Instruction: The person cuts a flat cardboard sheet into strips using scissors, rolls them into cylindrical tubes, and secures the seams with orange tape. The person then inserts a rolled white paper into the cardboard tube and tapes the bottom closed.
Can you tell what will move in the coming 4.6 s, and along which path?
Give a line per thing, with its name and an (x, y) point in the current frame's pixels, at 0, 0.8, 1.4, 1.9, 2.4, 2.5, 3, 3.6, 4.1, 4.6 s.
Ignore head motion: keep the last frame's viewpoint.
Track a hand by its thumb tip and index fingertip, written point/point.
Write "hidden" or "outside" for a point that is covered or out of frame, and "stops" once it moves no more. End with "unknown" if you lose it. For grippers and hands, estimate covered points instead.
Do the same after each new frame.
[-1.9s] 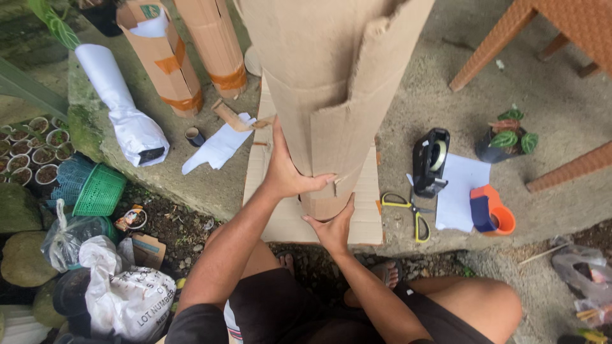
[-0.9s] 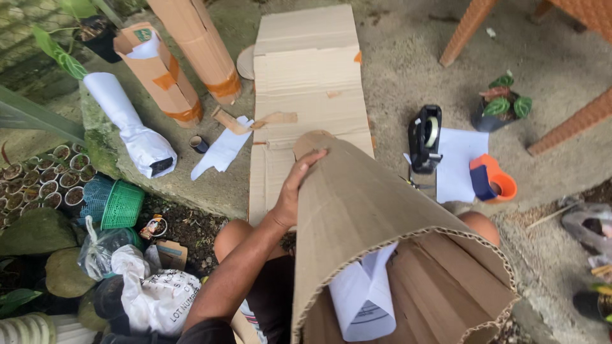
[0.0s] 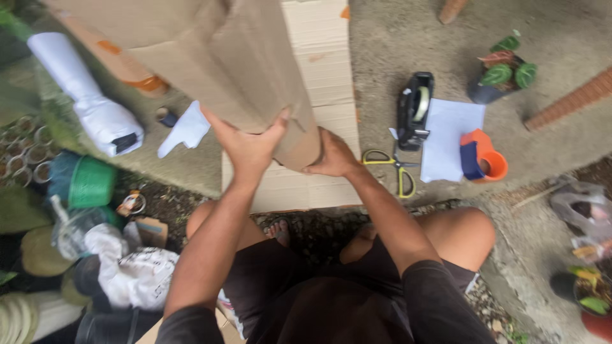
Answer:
large rolled cardboard tube: (229, 67) (231, 85) (214, 68) (199, 54) (207, 49) (211, 51) (209, 54) (212, 52) (215, 52) (210, 49)
left hand: (284, 114)/(209, 88) (257, 127)/(189, 105) (261, 125)/(194, 104) (273, 122)/(208, 95) (277, 113)/(214, 80) (278, 117)/(217, 84) (281, 121)/(218, 91) (281, 124)/(223, 95) (282, 127)/(223, 96) (282, 126)/(227, 93)
right hand: (299, 174)/(307, 120) (450, 142)/(453, 140) (413, 120)/(420, 125) (418, 136)/(416, 138) (399, 136)/(399, 135) (370, 142)/(370, 144) (294, 120)/(303, 114) (292, 121)/(306, 130) (278, 166)/(297, 161) (284, 169)/(306, 167)

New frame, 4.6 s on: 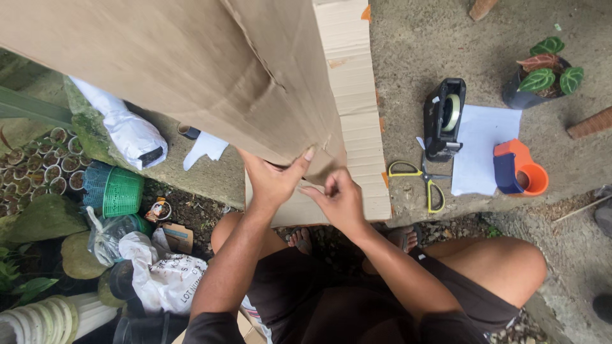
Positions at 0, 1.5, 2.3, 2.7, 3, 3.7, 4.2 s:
large rolled cardboard tube: (234, 76) (227, 75) (255, 73) (262, 63) (260, 74) (263, 104) (243, 96)
left hand: (307, 151)/(252, 119) (306, 155)/(245, 119) (321, 152)/(255, 117) (315, 147)/(254, 115) (318, 156)/(249, 122) (296, 157)/(238, 120) (289, 162)/(235, 126)
right hand: (308, 189)/(331, 187) (423, 151)/(421, 151) (308, 141)/(318, 158) (306, 141)/(306, 162) (309, 145)/(325, 164) (445, 125)/(460, 127) (448, 125)/(451, 132)

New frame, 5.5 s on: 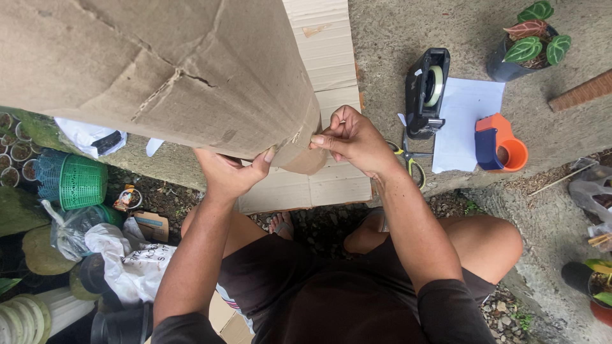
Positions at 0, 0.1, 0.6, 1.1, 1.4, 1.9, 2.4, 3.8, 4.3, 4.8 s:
large rolled cardboard tube: (196, 76) (196, 76) (196, 80) (212, 76) (233, 120) stops
orange and blue tape dispenser: (499, 144) (499, 144) (499, 144) (499, 144) (499, 144) (503, 143) (460, 212) (344, 255) (353, 220) (384, 118)
strip of orange tape: hidden hidden hidden hidden hidden hidden hidden (304, 223) (311, 260) (284, 256)
left hand: (269, 152)/(218, 115) (269, 153)/(224, 115) (264, 152)/(212, 117) (265, 160)/(201, 85) (215, 161)/(185, 85) (277, 258)/(261, 218) (372, 236)/(377, 201) (281, 216)/(281, 219) (310, 277)/(310, 266) (276, 259)/(271, 251)
right hand: (319, 137)/(334, 128) (318, 134)/(334, 127) (313, 137)/(331, 142) (344, 141)/(354, 149) (373, 146)/(379, 149) (473, 149)/(513, 150) (460, 233)/(468, 217) (357, 273)/(370, 259) (363, 223)/(369, 224) (375, 129)/(389, 123)

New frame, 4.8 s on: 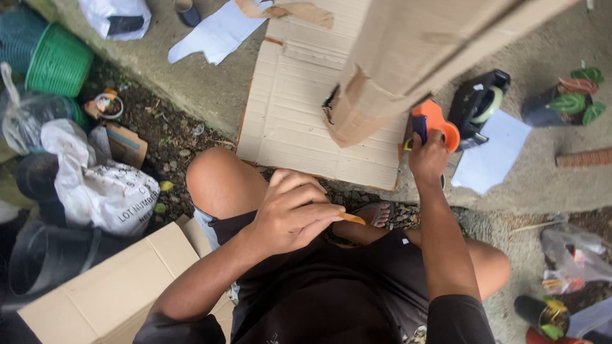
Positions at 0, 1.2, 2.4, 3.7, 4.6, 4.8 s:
large rolled cardboard tube: (411, 53) (411, 53) (411, 53) (411, 53) (420, 35) (421, 35)
strip of orange tape: (351, 219) (360, 151) (363, 128) (368, 131) (368, 117) (368, 116)
left hand: (337, 219)/(340, 210) (362, 141)/(368, 140) (359, 103)/(360, 102) (368, 123)/outside (375, 105)/(354, 11) (375, 106)/(356, 6)
right hand: (414, 132)/(430, 131) (372, 163)/(378, 164) (373, 142)/(377, 142) (369, 141)/(374, 140) (375, 128)/(377, 131) (377, 126)/(378, 130)

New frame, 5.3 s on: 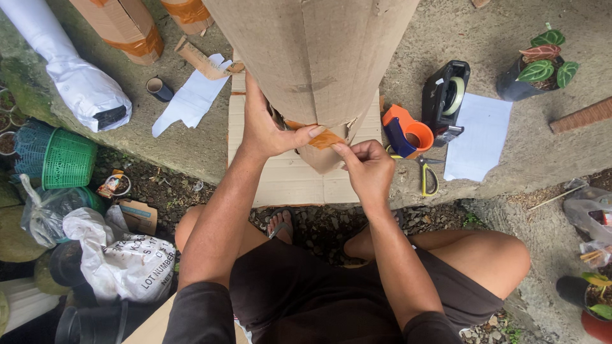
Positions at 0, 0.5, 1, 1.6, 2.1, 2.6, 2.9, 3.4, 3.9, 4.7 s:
large rolled cardboard tube: (311, 67) (304, 66) (310, 60) (288, 61) (287, 51) (294, 53) (321, 84) stops
orange and blue tape dispenser: (406, 132) (406, 132) (406, 132) (406, 132) (406, 132) (407, 130) (404, 127) (439, 207) (424, 244) (410, 181)
strip of orange tape: hidden hidden hidden hidden hidden hidden hidden hidden (395, 212) (387, 222)
left hand: (317, 129)/(271, 52) (310, 128)/(271, 59) (315, 141)/(251, 51) (325, 164)/(272, 90) (292, 156)/(284, 90) (292, 154)/(267, 79) (287, 160)/(250, 83) (371, 207)/(379, 182) (389, 218)/(391, 218) (365, 217)/(362, 212)
right hand: (338, 145)/(350, 153) (327, 148)/(396, 111) (327, 164)/(370, 102) (297, 160)/(351, 141) (294, 178)/(340, 156) (376, 135)/(405, 123) (387, 136)/(405, 124) (432, 241)/(458, 200) (411, 272)/(454, 226) (404, 195)/(431, 168)

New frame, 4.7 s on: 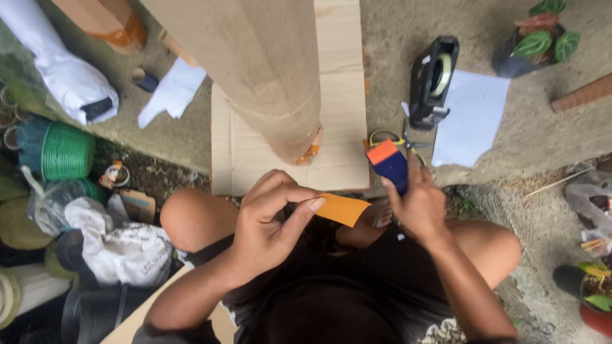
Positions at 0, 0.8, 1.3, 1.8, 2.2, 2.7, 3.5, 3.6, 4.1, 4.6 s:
large rolled cardboard tube: (258, 67) (258, 67) (258, 67) (255, 50) (256, 50) (252, 49) (240, 50) (243, 49) (246, 50) (277, 39)
orange and blue tape dispenser: (390, 166) (371, 124) stops
strip of orange tape: (341, 208) (332, 201) (353, 214) (312, 133) (310, 129) (310, 134) (308, 131) (308, 129) (306, 123) (315, 124)
left hand: (319, 203)/(316, 198) (331, 211)/(326, 193) (260, 194)/(183, 127) (287, 152)/(213, 73) (312, 133)/(213, 74) (308, 132)/(210, 79) (303, 128)/(210, 82) (304, 128)/(209, 81) (296, 128)/(212, 84) (309, 141)/(259, 90)
right hand: (384, 182)/(412, 153) (347, 199)/(350, 185) (369, 207)/(370, 201) (319, 132)/(321, 140) (314, 128)/(316, 138) (312, 129)/(318, 144) (306, 150)/(325, 150) (325, 143)/(336, 138) (308, 133)/(325, 105) (315, 129)/(329, 92)

